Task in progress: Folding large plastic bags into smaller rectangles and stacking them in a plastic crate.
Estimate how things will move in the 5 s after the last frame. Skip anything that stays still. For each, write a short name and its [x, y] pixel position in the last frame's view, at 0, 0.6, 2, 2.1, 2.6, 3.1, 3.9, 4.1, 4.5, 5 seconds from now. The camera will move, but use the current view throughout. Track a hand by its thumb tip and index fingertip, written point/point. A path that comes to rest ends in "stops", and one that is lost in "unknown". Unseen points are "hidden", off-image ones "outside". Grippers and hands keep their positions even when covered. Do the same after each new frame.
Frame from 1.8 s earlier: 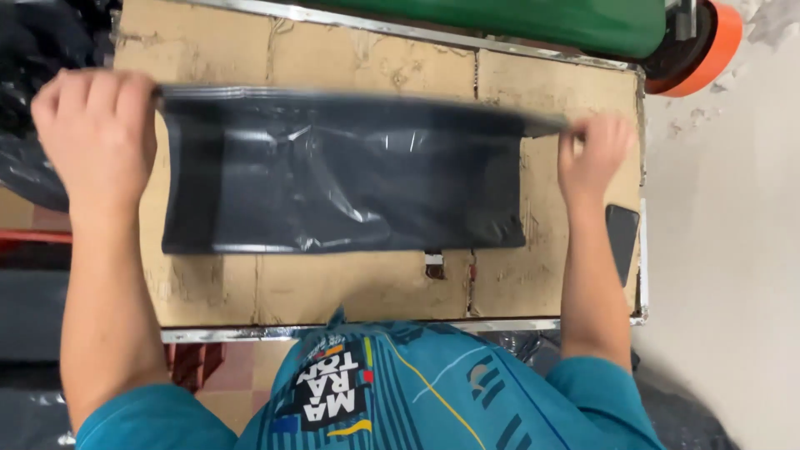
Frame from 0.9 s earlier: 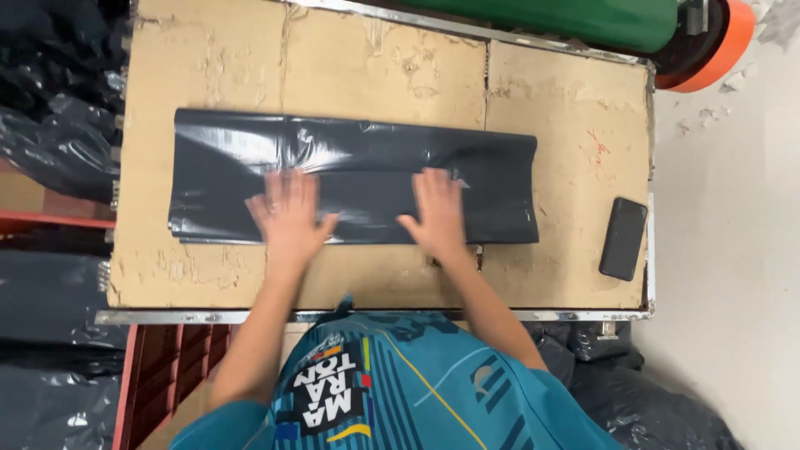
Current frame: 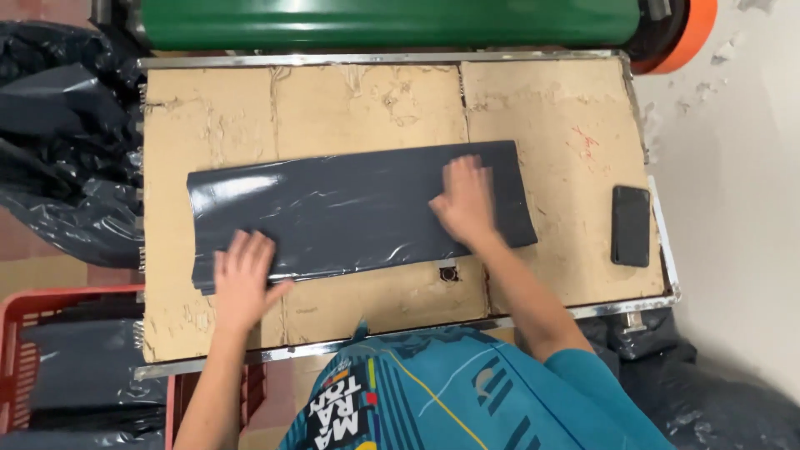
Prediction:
dark gray plastic bag: [360, 215] [404, 248] [450, 259] [437, 283] [221, 432] outside outside outside outside outside
left hand: [288, 272]/[266, 235] [371, 250]/[371, 264] [449, 272]/[436, 262] [426, 333]/[409, 326] outside outside outside outside outside outside
right hand: [434, 196]/[450, 164] [394, 312]/[390, 305] [488, 252]/[505, 217] [468, 250]/[477, 209] [290, 407]/[267, 384] outside/[128, 447] outside/[95, 427] outside/[39, 430] outside outside

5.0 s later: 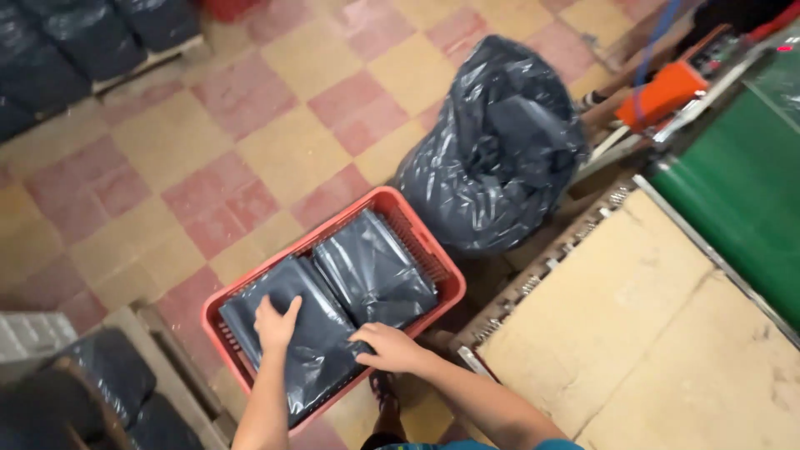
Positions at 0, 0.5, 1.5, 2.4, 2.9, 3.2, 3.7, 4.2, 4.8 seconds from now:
left hand: [300, 298]/[266, 296] [474, 414]/[463, 391] outside [651, 406]/[647, 375] [648, 398]/[650, 383] stops
right hand: [359, 358]/[352, 342] outside/[580, 436] outside outside stops

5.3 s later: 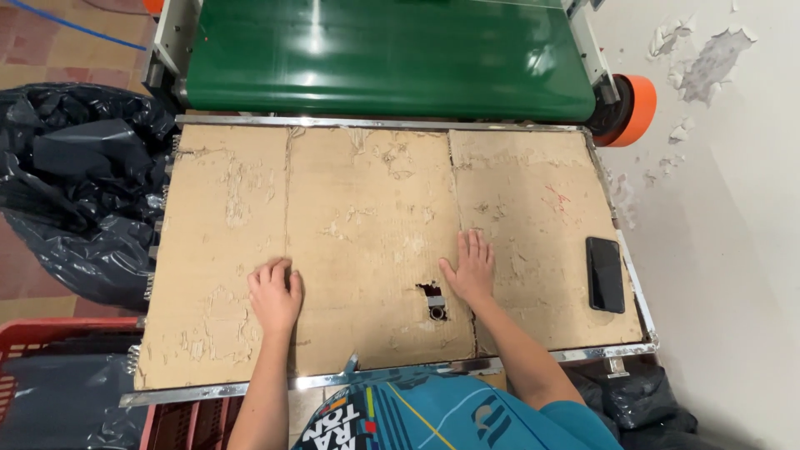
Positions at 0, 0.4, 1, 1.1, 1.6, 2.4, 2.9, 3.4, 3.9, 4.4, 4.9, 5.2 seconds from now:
dark gray plastic bag: outside outside [353, 34] [361, 67] [388, 177] [372, 226] [368, 211] [355, 244] [357, 249] [386, 255] [385, 232] [378, 226]
left hand: [296, 274]/[290, 266] [344, 205]/[342, 201] [303, 122]/[321, 122] [305, 135]/[315, 135] [259, 282]/[265, 269] [262, 118]/[230, 95] [231, 300]/[210, 305] [232, 335]/[213, 341] [240, 333]/[225, 341] [229, 374]/[216, 383] [321, 304]/[305, 278] [356, 253]/[349, 224]
right hand: [441, 260]/[461, 234] [441, 259]/[461, 235] [442, 259]/[463, 232] [442, 261]/[463, 235] [486, 234]/[510, 213] [522, 201]/[534, 197] [497, 273]/[512, 259] [505, 289]/[523, 269] [506, 293]/[525, 271] [533, 310]/[544, 291] [419, 285]/[424, 258] [378, 257]/[372, 231]

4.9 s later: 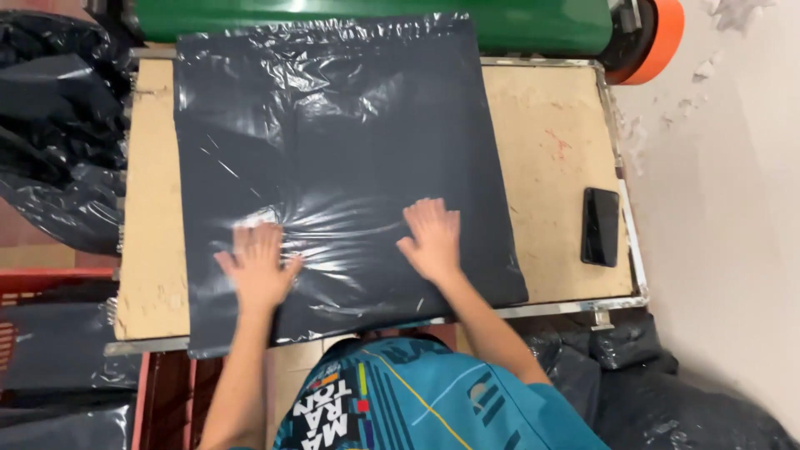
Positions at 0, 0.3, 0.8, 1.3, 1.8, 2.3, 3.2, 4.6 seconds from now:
dark gray plastic bag: [344, 181] [341, 192] [346, 178] [347, 176] [340, 213] [343, 216] [343, 221] [358, 227]
left hand: [297, 255]/[279, 229] [335, 203]/[327, 173] [300, 165]/[277, 141] [286, 137]/[281, 124] [175, 142]/[177, 150] [306, 142]/[285, 111] [196, 270]/[200, 261] [331, 241]/[313, 208]
right hand: [400, 238]/[405, 210] [358, 208]/[351, 180] [454, 72]/[483, 64] [468, 79]/[479, 69] [496, 158]/[476, 154] [394, 154]/[402, 117] [514, 229]/[510, 229] [401, 225]/[418, 193]

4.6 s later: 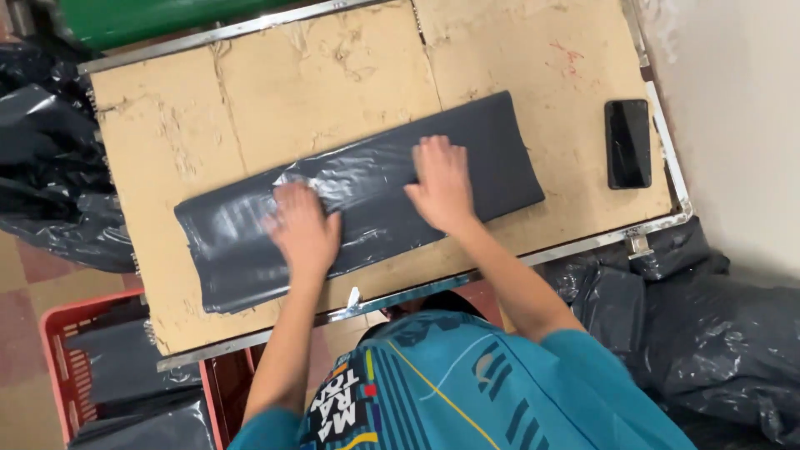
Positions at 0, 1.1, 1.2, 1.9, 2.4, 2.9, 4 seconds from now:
dark gray plastic bag: [362, 200] [371, 220] [378, 234] [435, 198] [433, 203] [443, 203] outside
left hand: [339, 220]/[311, 192] [313, 332]/[311, 328] [348, 322]/[341, 319] [353, 221]/[351, 224] [362, 230]/[352, 238] [413, 141]/[404, 130] outside
right hand: [407, 188]/[417, 149] [340, 311]/[330, 290] [348, 325]/[345, 306] [454, 276]/[451, 270] [465, 267]/[475, 271] [481, 221]/[505, 193] [120, 396]/[99, 387]

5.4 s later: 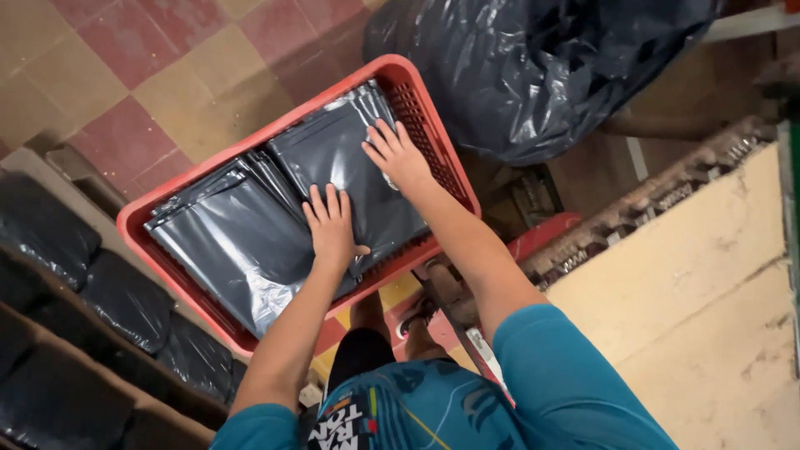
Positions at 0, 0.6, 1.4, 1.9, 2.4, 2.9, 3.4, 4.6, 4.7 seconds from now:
dark gray plastic bag: [350, 175] [360, 164] [383, 215] stops
left hand: [366, 258]/[343, 196] [388, 263]/[372, 210] [536, 440]/[541, 420] outside/[643, 443] [629, 427]/[639, 399] [635, 416]/[628, 398] [639, 406]/[632, 395] [634, 398]/[625, 394] [635, 399]/[626, 394]
right hand: [374, 156]/[361, 145] [396, 211]/[382, 196] [637, 408]/[665, 399] outside outside outside outside outside outside

